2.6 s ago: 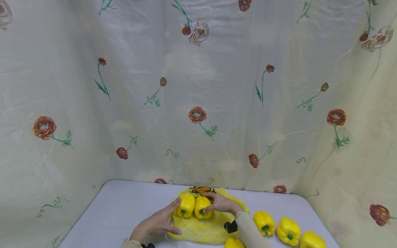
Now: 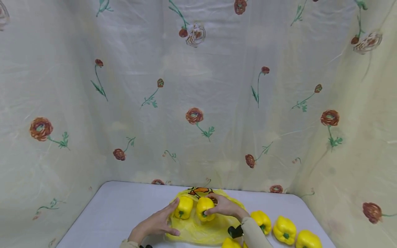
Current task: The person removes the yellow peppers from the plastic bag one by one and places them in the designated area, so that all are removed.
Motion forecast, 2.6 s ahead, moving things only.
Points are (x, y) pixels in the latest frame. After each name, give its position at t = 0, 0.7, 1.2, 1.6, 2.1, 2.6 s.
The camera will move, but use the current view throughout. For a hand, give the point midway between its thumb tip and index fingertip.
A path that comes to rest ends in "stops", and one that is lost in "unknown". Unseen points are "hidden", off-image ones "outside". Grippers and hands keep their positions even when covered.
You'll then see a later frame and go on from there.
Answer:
yellow bell pepper: (205, 209) (209, 207) (215, 207) (222, 210) (234, 216) (245, 223)
right hand: (208, 199) (212, 198) (217, 198) (225, 200) (236, 205) (246, 211)

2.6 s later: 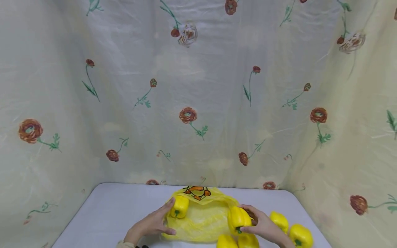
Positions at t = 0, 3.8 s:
yellow bell pepper: (239, 220) (269, 244)
right hand: (240, 208) (268, 232)

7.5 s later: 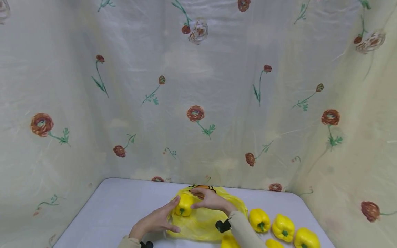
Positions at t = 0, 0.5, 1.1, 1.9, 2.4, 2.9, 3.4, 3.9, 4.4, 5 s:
yellow bell pepper: (184, 204) (185, 204) (185, 204) (185, 206) (185, 208) (186, 209) (189, 208) (191, 207) (196, 206) (206, 206)
right hand: (195, 193) (194, 193) (194, 194) (192, 197) (191, 200) (192, 201) (194, 200) (197, 200) (201, 198) (211, 197)

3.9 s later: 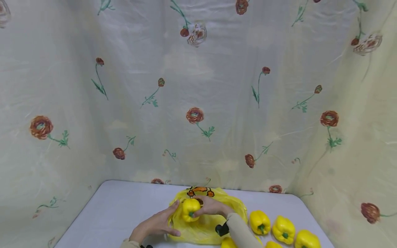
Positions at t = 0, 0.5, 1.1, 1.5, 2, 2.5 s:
yellow bell pepper: (191, 209) (196, 208) (206, 208) (219, 211) (237, 216) hidden
right hand: (196, 202) (200, 200) (210, 199) (222, 201) (240, 206) unknown

